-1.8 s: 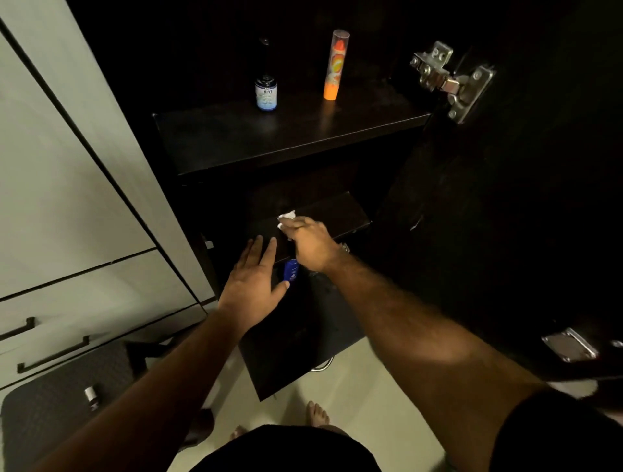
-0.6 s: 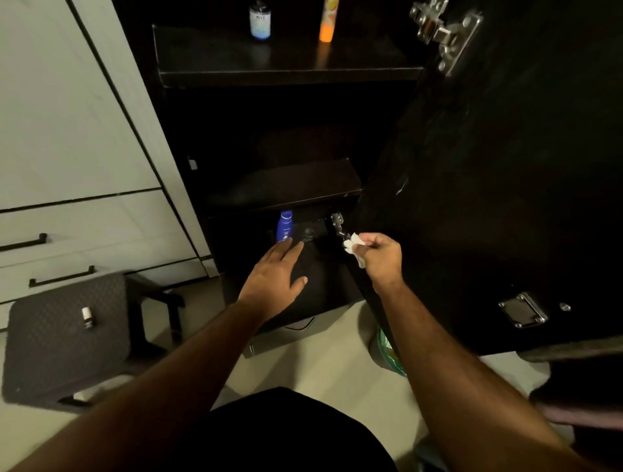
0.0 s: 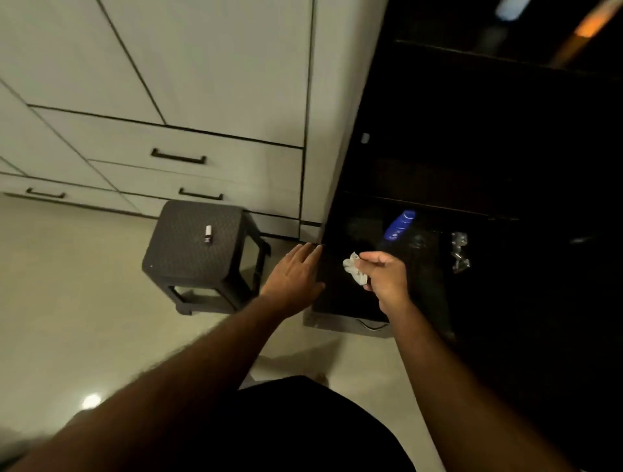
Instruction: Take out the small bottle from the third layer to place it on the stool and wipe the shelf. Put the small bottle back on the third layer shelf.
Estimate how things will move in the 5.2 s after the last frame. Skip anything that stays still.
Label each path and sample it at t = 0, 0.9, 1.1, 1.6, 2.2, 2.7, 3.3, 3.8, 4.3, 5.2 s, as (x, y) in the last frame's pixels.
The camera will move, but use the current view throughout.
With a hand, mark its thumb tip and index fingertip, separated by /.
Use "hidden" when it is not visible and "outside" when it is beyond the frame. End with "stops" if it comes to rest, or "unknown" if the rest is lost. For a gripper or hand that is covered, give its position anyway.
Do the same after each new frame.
crumpled white wipe: (355, 269) (202, 258) (192, 256) stops
small dark bottle with white cap: (208, 235) (208, 235) (208, 235) (208, 235) (210, 235) (216, 230) (305, 217) (415, 219) (439, 187) (441, 167)
left hand: (326, 279)/(318, 237) (158, 263)/(146, 238) (163, 261)/(149, 239) (171, 247)/(167, 235) (202, 237)/(206, 236) (209, 236)/(212, 234) (300, 228)/(300, 223) (402, 228)/(402, 221) (426, 187)/(426, 181) (431, 166)/(431, 166)
right hand: (357, 261)/(358, 257) (202, 252)/(204, 250) (193, 249)/(193, 249) (190, 242)/(196, 239) (212, 237)/(213, 237) (218, 236)/(217, 233) (308, 229)/(306, 223) (415, 230)/(418, 223) (439, 197)/(443, 187) (447, 173)/(445, 168)

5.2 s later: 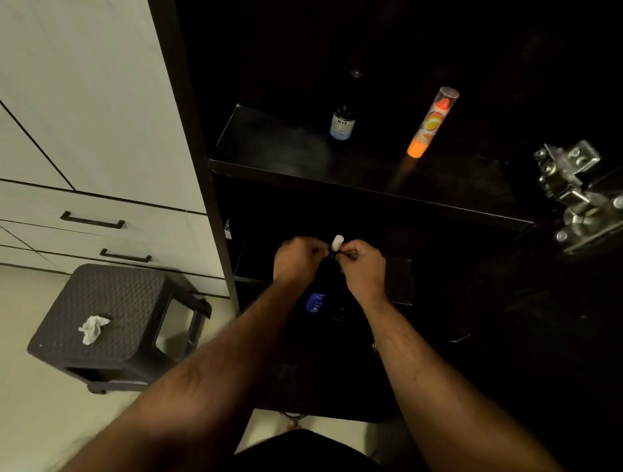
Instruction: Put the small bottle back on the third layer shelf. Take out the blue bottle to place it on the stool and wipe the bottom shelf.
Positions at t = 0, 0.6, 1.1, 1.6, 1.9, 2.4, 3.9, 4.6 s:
blue Nivea lotion bottle: (315, 302) (315, 302) (315, 302) (315, 302) (315, 302) (320, 302) (112, 332) (124, 294)
left hand: (324, 249)/(326, 248) (314, 264)/(315, 252) (272, 357)/(280, 328) (285, 356)/(287, 320) (306, 319)/(300, 292) (311, 303)/(308, 290) (105, 333)/(110, 326) (91, 298)/(94, 293)
right hand: (340, 256)/(337, 251) (345, 270)/(345, 266) (323, 362)/(320, 363) (313, 362)/(310, 360) (331, 326)/(331, 318) (321, 307)/(321, 300) (120, 333)/(128, 324) (126, 298)/(137, 291)

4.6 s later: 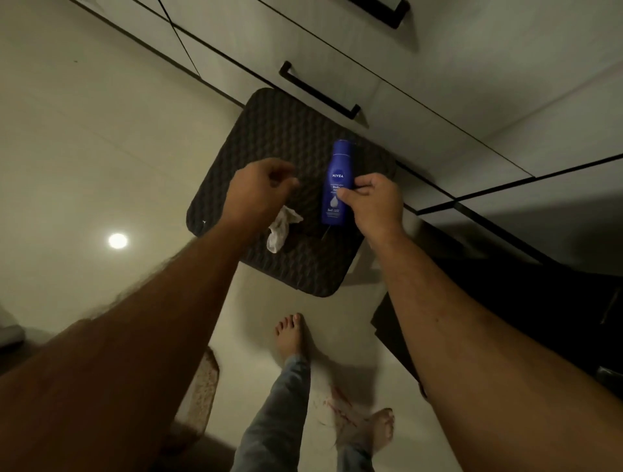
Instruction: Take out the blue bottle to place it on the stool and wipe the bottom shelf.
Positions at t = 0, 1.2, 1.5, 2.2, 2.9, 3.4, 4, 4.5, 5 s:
crumpled white wipe: (281, 228) (606, 441) outside outside outside outside outside outside outside
left hand: (294, 178)/(294, 165) (617, 467)/(609, 465) outside outside outside outside outside outside outside
right hand: (339, 192)/(352, 182) outside/(619, 414) outside outside outside outside outside outside outside

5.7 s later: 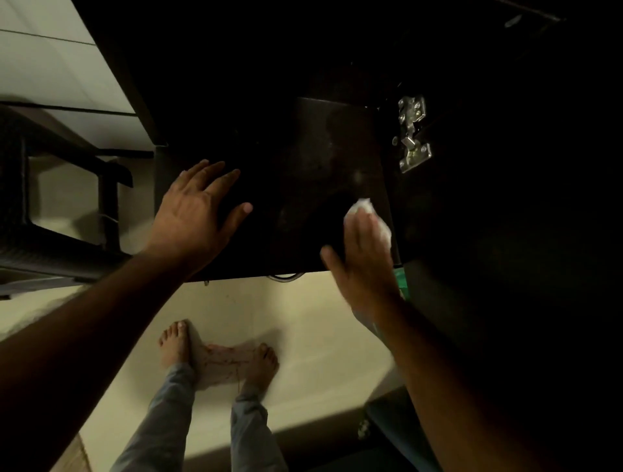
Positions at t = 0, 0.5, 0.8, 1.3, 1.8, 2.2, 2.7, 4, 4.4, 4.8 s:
crumpled white wipe: (368, 220) (336, 249) (313, 193) (318, 195) (309, 221) (253, 250) (213, 264) (185, 176) (181, 170) (162, 156)
left hand: (250, 200)/(232, 166) (236, 201)/(224, 161) (225, 201)/(213, 162) (189, 220)/(168, 175) (157, 246)/(128, 195) (124, 261)/(109, 204) (134, 266)/(115, 211) (112, 296)/(75, 222) (108, 278)/(71, 207) (119, 261)/(93, 196)
right hand: (325, 245)/(354, 213) (296, 294)/(323, 244) (260, 222)/(299, 186) (264, 226)/(301, 190) (259, 248)/(299, 212) (209, 292)/(245, 241) (175, 319)/(208, 261) (139, 208)/(176, 167) (144, 206)/(173, 164) (132, 192)/(146, 150)

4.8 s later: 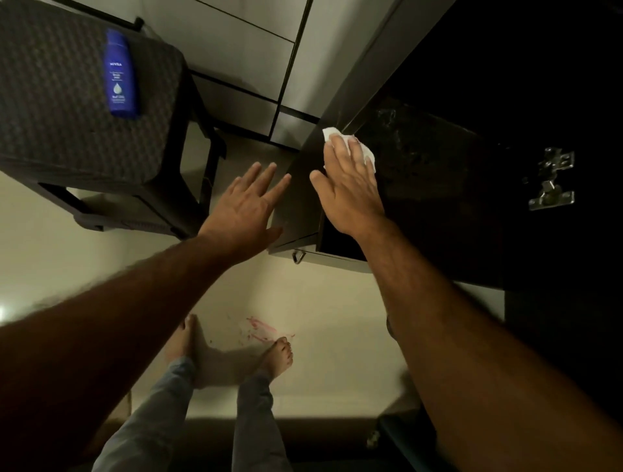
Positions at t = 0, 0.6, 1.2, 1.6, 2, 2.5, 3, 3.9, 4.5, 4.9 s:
crumpled white wipe: (349, 147) (439, 195) (446, 173) (479, 162) (492, 167) (458, 130) (483, 152) (415, 156) (408, 117) (393, 110)
left hand: (285, 224)/(288, 165) (339, 197)/(345, 145) (387, 210)/(384, 167) (401, 204)/(383, 164) (403, 203)/(385, 164) (405, 203)/(381, 166) (403, 202)/(382, 166) (345, 192)/(334, 147) (339, 196)/(326, 147) (340, 197)/(322, 148)
right hand: (318, 170)/(331, 138) (403, 214)/(427, 190) (412, 197)/(429, 166) (444, 175)/(463, 151) (463, 184)/(479, 159) (433, 148)/(437, 119) (460, 128)/(476, 134) (384, 181)/(398, 148) (370, 120)/(382, 110) (371, 129)/(374, 100)

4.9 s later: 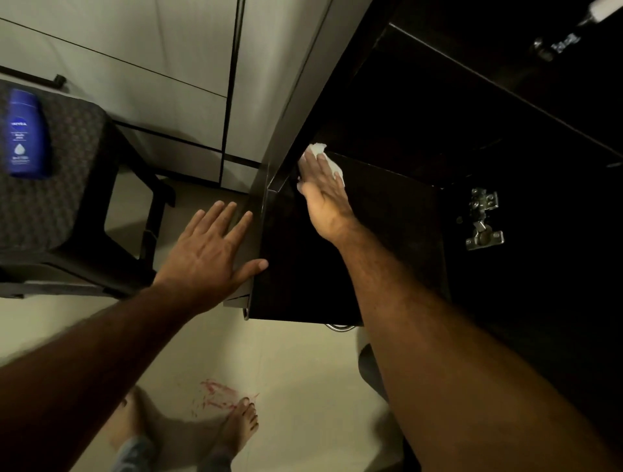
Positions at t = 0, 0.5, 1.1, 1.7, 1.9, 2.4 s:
crumpled white wipe: (322, 162) (332, 171) (317, 155) (287, 223) (318, 195) (279, 207)
left hand: (268, 257)/(249, 204) (269, 260)/(243, 199) (269, 259)/(241, 196) (269, 259)/(232, 185) (263, 262)/(229, 188) (250, 273)/(220, 202)
right hand: (302, 181)/(304, 152) (308, 192)/(316, 161) (298, 174)/(292, 159) (294, 252)/(268, 214) (305, 224)/(301, 181) (271, 228)/(263, 191)

